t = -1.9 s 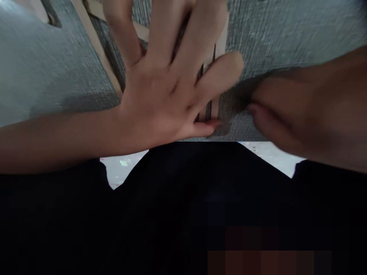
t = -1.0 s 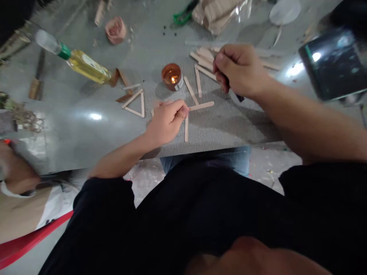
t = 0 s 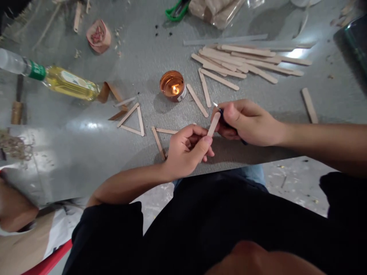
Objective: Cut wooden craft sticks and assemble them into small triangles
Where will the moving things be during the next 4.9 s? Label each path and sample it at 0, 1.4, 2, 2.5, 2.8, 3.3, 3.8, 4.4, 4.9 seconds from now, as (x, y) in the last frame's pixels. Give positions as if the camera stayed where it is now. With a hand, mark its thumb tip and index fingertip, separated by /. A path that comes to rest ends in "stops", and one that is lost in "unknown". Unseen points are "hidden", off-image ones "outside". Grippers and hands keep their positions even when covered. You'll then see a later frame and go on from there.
wide wooden craft stick: (212, 130) (204, 145) (206, 148) (208, 154) (208, 156) (210, 160) (208, 150) (205, 141) (206, 146)
blue craft knife: (231, 123) (222, 147) (222, 149) (223, 155) (223, 156) (225, 158) (222, 147) stops
left hand: (216, 138)/(211, 140) (208, 154)/(206, 155) (211, 153)/(207, 163) (211, 160)/(209, 164) (212, 162)/(208, 164) (214, 164)/(210, 163) unknown
right hand: (225, 103)/(218, 130) (211, 154)/(212, 153) (213, 154)/(215, 154) (214, 158)/(219, 157) (216, 160)/(220, 157) (216, 162)/(224, 159) (214, 152)/(216, 152) (213, 148)/(212, 149) (213, 150)/(217, 152)

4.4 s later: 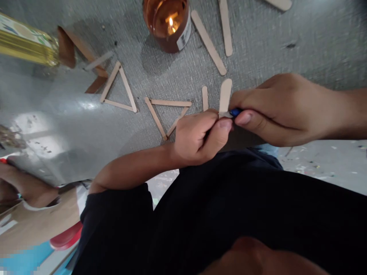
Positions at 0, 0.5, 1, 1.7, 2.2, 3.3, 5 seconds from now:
wide wooden craft stick: (224, 112) (225, 120) (227, 127) (229, 110) (220, 106) (218, 109) (230, 116)
blue craft knife: (248, 114) (248, 117) (251, 125) (248, 114) (248, 106) (247, 111) (250, 120)
left hand: (231, 119)/(222, 137) (234, 127)/(224, 139) (233, 134)/(223, 140) (235, 127)/(226, 128) (227, 113)/(225, 123) (225, 115)/(225, 123) (235, 128)/(225, 130)
right hand: (237, 121)/(230, 124) (238, 125)/(238, 127) (239, 132)/(243, 135) (236, 119)/(245, 132) (236, 112)/(239, 126) (236, 116)/(252, 128) (236, 122)/(247, 138)

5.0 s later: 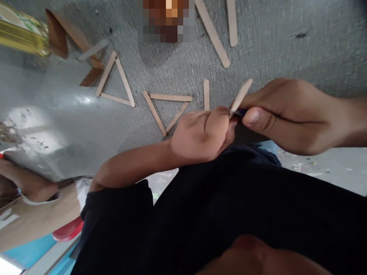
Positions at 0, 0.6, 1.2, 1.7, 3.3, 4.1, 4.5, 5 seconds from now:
wide wooden craft stick: (232, 112) (237, 107) (233, 103) (230, 100) (227, 102) (231, 103) (232, 105) (234, 106)
blue craft knife: (255, 115) (308, 16) hidden (266, 107) (259, 98) (324, 17) (262, 104) (265, 103)
left hand: (237, 125)/(226, 127) (243, 117)/(237, 135) (227, 112)/(232, 149) (220, 102)/(221, 144) (242, 113)/(223, 134) (232, 109)/(225, 133) (234, 113)/(229, 130) (241, 122)/(234, 132)
right hand: (240, 118)/(250, 135) (246, 70)/(252, 77) unknown

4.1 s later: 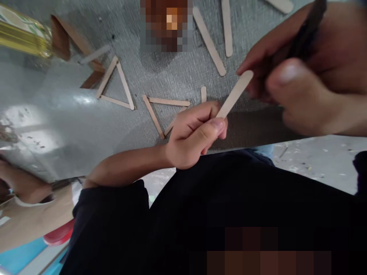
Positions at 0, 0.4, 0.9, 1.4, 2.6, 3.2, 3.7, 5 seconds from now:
wide wooden craft stick: (225, 110) (226, 112) (228, 113) (229, 114) (229, 118) (232, 120) (233, 121) (225, 133)
blue craft knife: (304, 40) (254, 112) (257, 111) (250, 115) (251, 113) (255, 113) hidden (254, 116)
left hand: (226, 115)/(220, 137) (227, 120)/(224, 135) (233, 128)/(229, 137) (239, 136)/(217, 147) (236, 134)/(219, 149) (237, 138)/(219, 153) (235, 142)/(220, 153) (234, 150)/(218, 157)
right hand: (268, 65)/(241, 78) (244, 116)/(234, 118) (247, 116)/(236, 115) (241, 123)/(235, 120) (243, 117)/(262, 110) (250, 116)/(253, 106) unknown

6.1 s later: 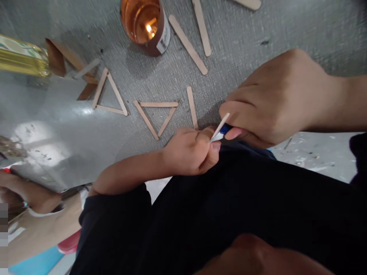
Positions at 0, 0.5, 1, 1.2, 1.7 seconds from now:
wide wooden craft stick: (215, 134) (201, 114) (190, 111) (200, 110) (199, 106)
blue craft knife: (236, 123) (240, 110) (216, 31) (213, 28) (209, 15)
left hand: (221, 146)/(218, 142) (213, 124)/(208, 139) (203, 121)/(201, 141) (210, 125)/(220, 136) (207, 119)/(226, 111)
right hand: (213, 140)/(248, 113) (216, 142)/(248, 106) (221, 86)/(195, 34) (220, 65)/outside (218, 68)/(213, 33)

